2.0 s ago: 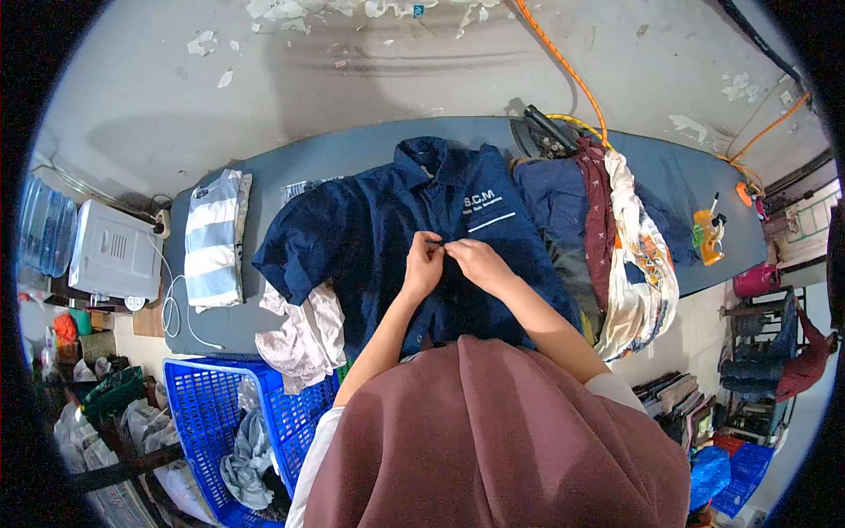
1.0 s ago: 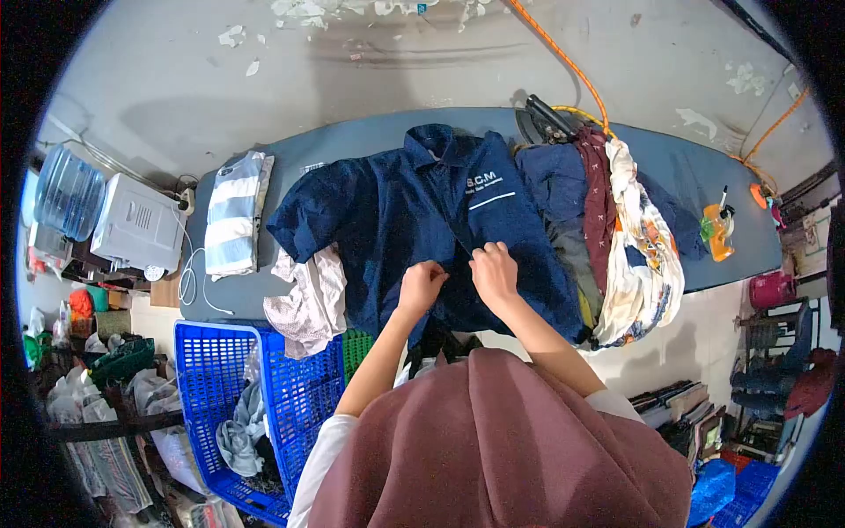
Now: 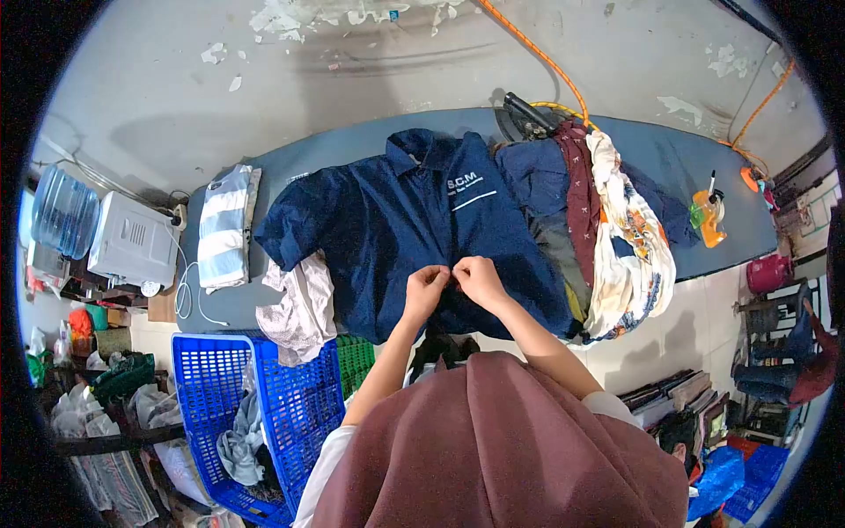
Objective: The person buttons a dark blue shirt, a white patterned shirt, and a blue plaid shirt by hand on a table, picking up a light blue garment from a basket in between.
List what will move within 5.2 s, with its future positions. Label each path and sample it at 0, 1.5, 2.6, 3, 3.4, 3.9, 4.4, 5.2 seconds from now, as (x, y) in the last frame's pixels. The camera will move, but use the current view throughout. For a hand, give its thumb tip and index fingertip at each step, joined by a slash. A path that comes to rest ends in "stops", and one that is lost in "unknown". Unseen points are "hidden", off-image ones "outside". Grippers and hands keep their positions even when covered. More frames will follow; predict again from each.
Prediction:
dark blue shirt with white logo: (417, 235) (417, 239) (413, 243) (414, 244) (413, 244) (415, 245) (414, 239) (413, 213)
left hand: (447, 272)/(446, 272) (434, 313)/(429, 304) (435, 308)/(431, 302) (452, 320)/(450, 316) (450, 317)/(450, 317) (453, 314)/(449, 304) (435, 300)/(423, 282) (304, 175)/(292, 172)
right hand: (457, 271)/(456, 275) (481, 311)/(481, 289) (487, 310)/(487, 308) (465, 323)/(466, 323) (462, 320)/(458, 321) (463, 317)/(464, 317) (482, 292)/(479, 286) (542, 145)/(548, 141)

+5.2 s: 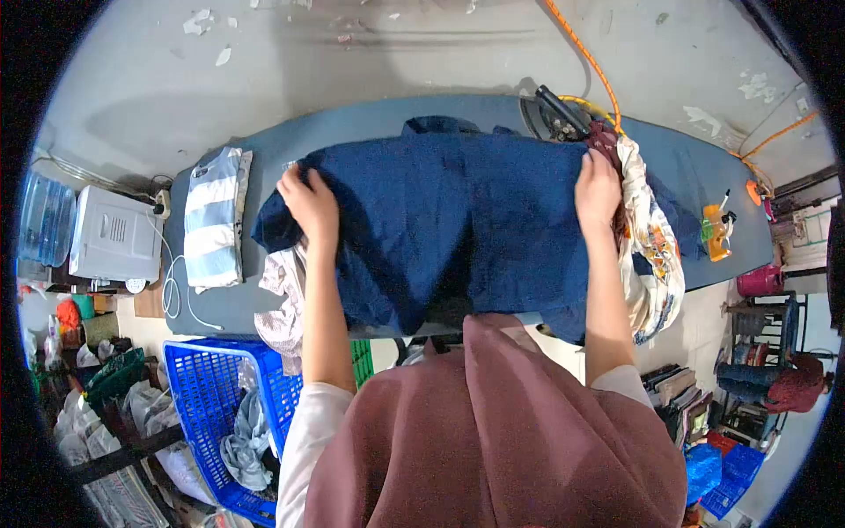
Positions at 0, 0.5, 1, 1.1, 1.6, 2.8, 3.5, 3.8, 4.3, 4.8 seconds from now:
dark blue shirt with white logo: (442, 224) (429, 208) (437, 204) (436, 204) (436, 207) (436, 205) (435, 203) (457, 195) (559, 118) (677, 204)
left hand: (311, 173)/(295, 169) (437, 249)/(435, 235) (442, 228)/(441, 222) (444, 228)/(441, 225) (460, 241)/(457, 238) (462, 235)/(457, 238) (456, 235)/(446, 218) (465, 225)/(455, 209) (478, 271)/(479, 260) (396, 268)/(376, 247)
right hand: (588, 160)/(594, 156) (468, 237)/(475, 220) (478, 234)/(478, 230) (475, 232)/(474, 232) (473, 239)/(472, 234) (470, 237)/(471, 237) (467, 241)/(466, 232) (499, 208)/(482, 219) (691, 83)/(688, 123) (676, 282)/(677, 293)

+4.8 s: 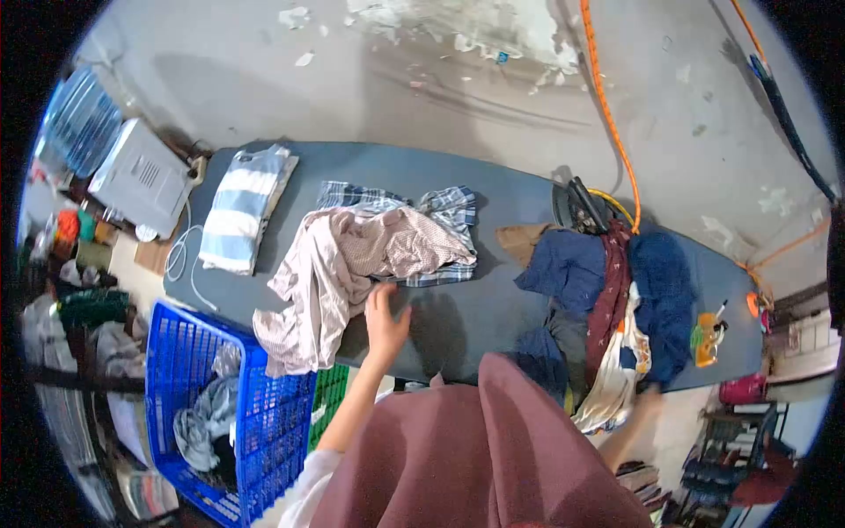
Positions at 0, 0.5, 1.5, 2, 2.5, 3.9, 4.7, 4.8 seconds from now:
white patterned shirt: (346, 264) (383, 301) (589, 420) (663, 460) (499, 355) (510, 348) (483, 405) (452, 413)
left hand: (404, 310)/(392, 286) (442, 286)/(442, 270) (516, 367)/(524, 342) (336, 307)/(240, 276) (361, 392)/(336, 368) (438, 353)/(424, 325) (541, 408)/(559, 399) (525, 444)/(544, 434)
right hand: (657, 380)/(655, 391) (637, 346)/(675, 344) (695, 360)/(689, 337) (771, 331)/(786, 322) (609, 366)/(603, 350) (629, 350)/(625, 342) (507, 308)/(493, 302) (497, 292)/(482, 285)

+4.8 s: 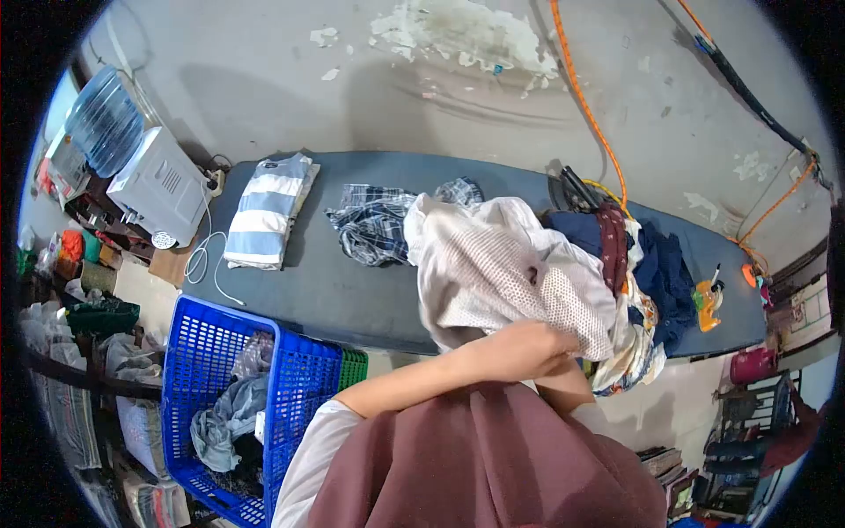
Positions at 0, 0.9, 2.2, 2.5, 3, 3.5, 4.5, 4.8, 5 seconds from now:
white patterned shirt: (508, 275) (436, 272) (458, 298) (500, 323) (564, 366) (622, 452) (518, 419) (491, 413) (502, 426)
left hand: (561, 357)/(576, 347) (427, 389)/(453, 389) (420, 247)/(407, 241) (402, 256)/(399, 262) (616, 462)/(613, 464) (569, 494)/(593, 480) (496, 394)/(504, 395) (515, 424)/(529, 404) (518, 444)/(520, 412)
right hand: (513, 251)/(499, 247) (444, 184)/(436, 178) (451, 365)/(456, 346) (648, 414)/(637, 433) (599, 431)/(593, 432) (665, 453)/(657, 453) (573, 431)/(579, 418) (513, 444)/(518, 414) (531, 453)/(529, 435)

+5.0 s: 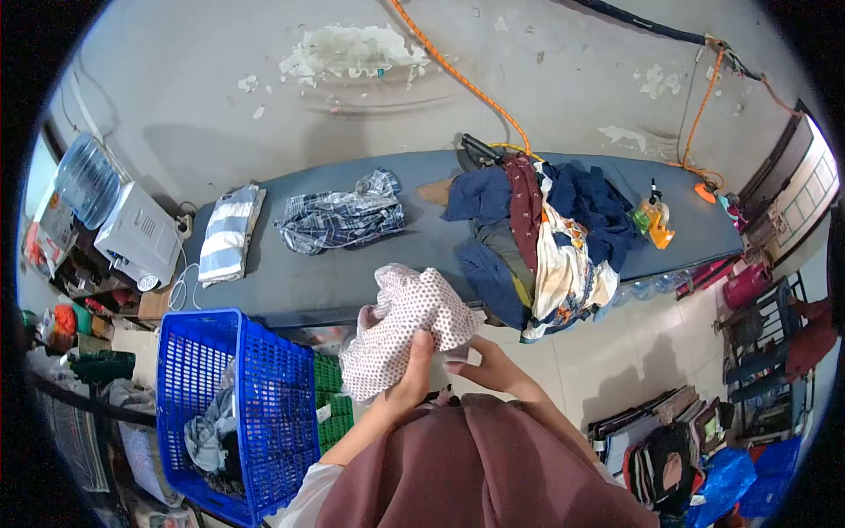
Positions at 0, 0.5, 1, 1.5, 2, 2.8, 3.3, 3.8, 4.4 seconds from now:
white patterned shirt: (407, 330) (367, 289) (388, 243) (392, 242) (390, 244) (371, 247) (365, 253) (373, 244) (377, 247)
left hand: (412, 333)/(413, 306) (273, 341)/(265, 311) (353, 235)/(334, 219) (322, 237)/(315, 229) (316, 215)/(308, 219) (350, 204)/(350, 206) (371, 219)/(372, 218) stops
right hand: (453, 362)/(447, 346) (539, 223)/(536, 215) (427, 215)/(437, 195) (444, 217)/(453, 213) (461, 203)/(479, 200) (410, 204)/(415, 204) (377, 218)/(378, 217) (378, 217)/(379, 219) (382, 224)/(384, 225)

